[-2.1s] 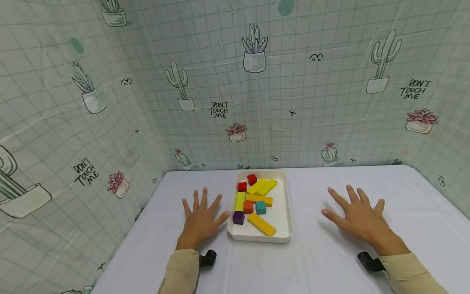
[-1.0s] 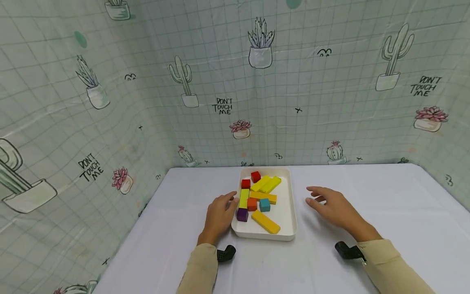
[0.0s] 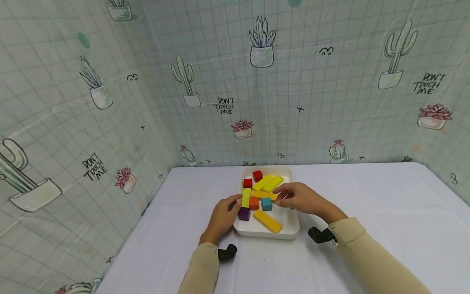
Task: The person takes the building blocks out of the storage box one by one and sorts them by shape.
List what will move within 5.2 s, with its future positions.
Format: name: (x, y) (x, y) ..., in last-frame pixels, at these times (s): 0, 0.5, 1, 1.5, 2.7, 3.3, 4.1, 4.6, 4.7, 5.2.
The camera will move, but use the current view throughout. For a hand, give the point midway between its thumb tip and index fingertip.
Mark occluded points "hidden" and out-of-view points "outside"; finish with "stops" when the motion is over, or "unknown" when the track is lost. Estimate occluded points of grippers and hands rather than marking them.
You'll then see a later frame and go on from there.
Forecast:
long orange-yellow block: (268, 221) (268, 221) (268, 221) (267, 222) (275, 219) (276, 208) (285, 191) (297, 187) (299, 186) (304, 182)
right hand: (275, 198) (266, 208) (265, 216) (262, 219) (270, 211) (273, 197) (288, 181) (300, 177) (303, 176) (310, 173)

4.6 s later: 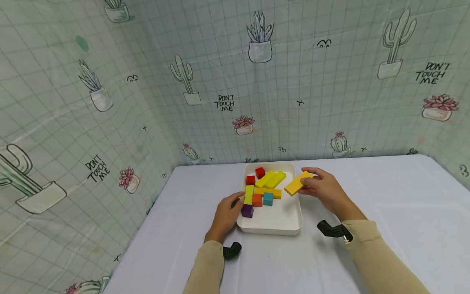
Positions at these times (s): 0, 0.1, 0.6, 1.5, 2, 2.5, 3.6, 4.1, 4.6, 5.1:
long orange-yellow block: (298, 183) (300, 182) (306, 178) (313, 174) (316, 177) (317, 178) stops
right hand: (302, 173) (304, 172) (312, 169) (319, 168) (321, 172) (322, 172) (325, 177) (326, 178) (326, 177) (320, 172)

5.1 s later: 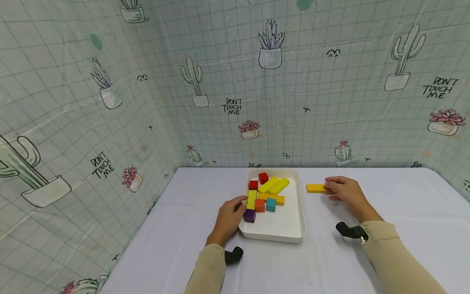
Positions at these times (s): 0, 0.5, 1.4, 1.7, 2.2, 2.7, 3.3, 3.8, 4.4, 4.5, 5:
right hand: (324, 179) (305, 182) (277, 186) (275, 189) (276, 194) (277, 198) (278, 201) (278, 201) (276, 198) (275, 197) (277, 186)

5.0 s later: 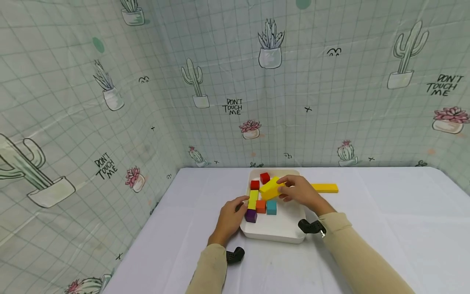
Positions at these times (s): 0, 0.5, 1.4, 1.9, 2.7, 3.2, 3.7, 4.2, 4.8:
long orange-yellow block: (275, 192) (280, 188) (299, 179) (316, 183) (329, 187) (329, 190) (327, 192) stops
right hand: (278, 186) (287, 182) (305, 176) (321, 178) (335, 183) (332, 186) (331, 187) (333, 190) (336, 193)

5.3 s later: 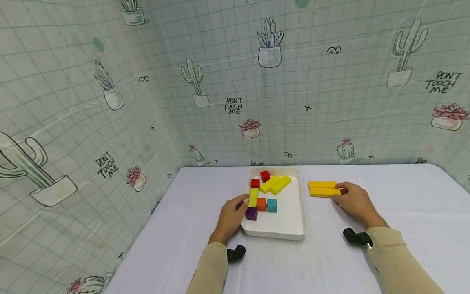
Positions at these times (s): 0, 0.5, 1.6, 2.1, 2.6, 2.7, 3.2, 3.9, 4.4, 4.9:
long bright yellow block: (281, 185) (281, 185) (281, 185) (281, 185) (279, 185) (278, 186) (277, 186) (273, 190) stops
right hand: (335, 192) (335, 192) (296, 179) (284, 176) (281, 177) (281, 178) (280, 180) (277, 187) stops

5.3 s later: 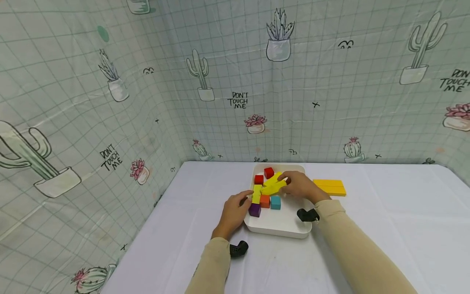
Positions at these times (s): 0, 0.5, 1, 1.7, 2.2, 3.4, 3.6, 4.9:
long bright yellow block: (275, 188) (276, 187) (276, 185) (295, 180) (311, 177) (331, 185) (333, 189) (334, 196)
right hand: (280, 185) (280, 186) (279, 183) (298, 176) (317, 171) (336, 182) (338, 185) (342, 195)

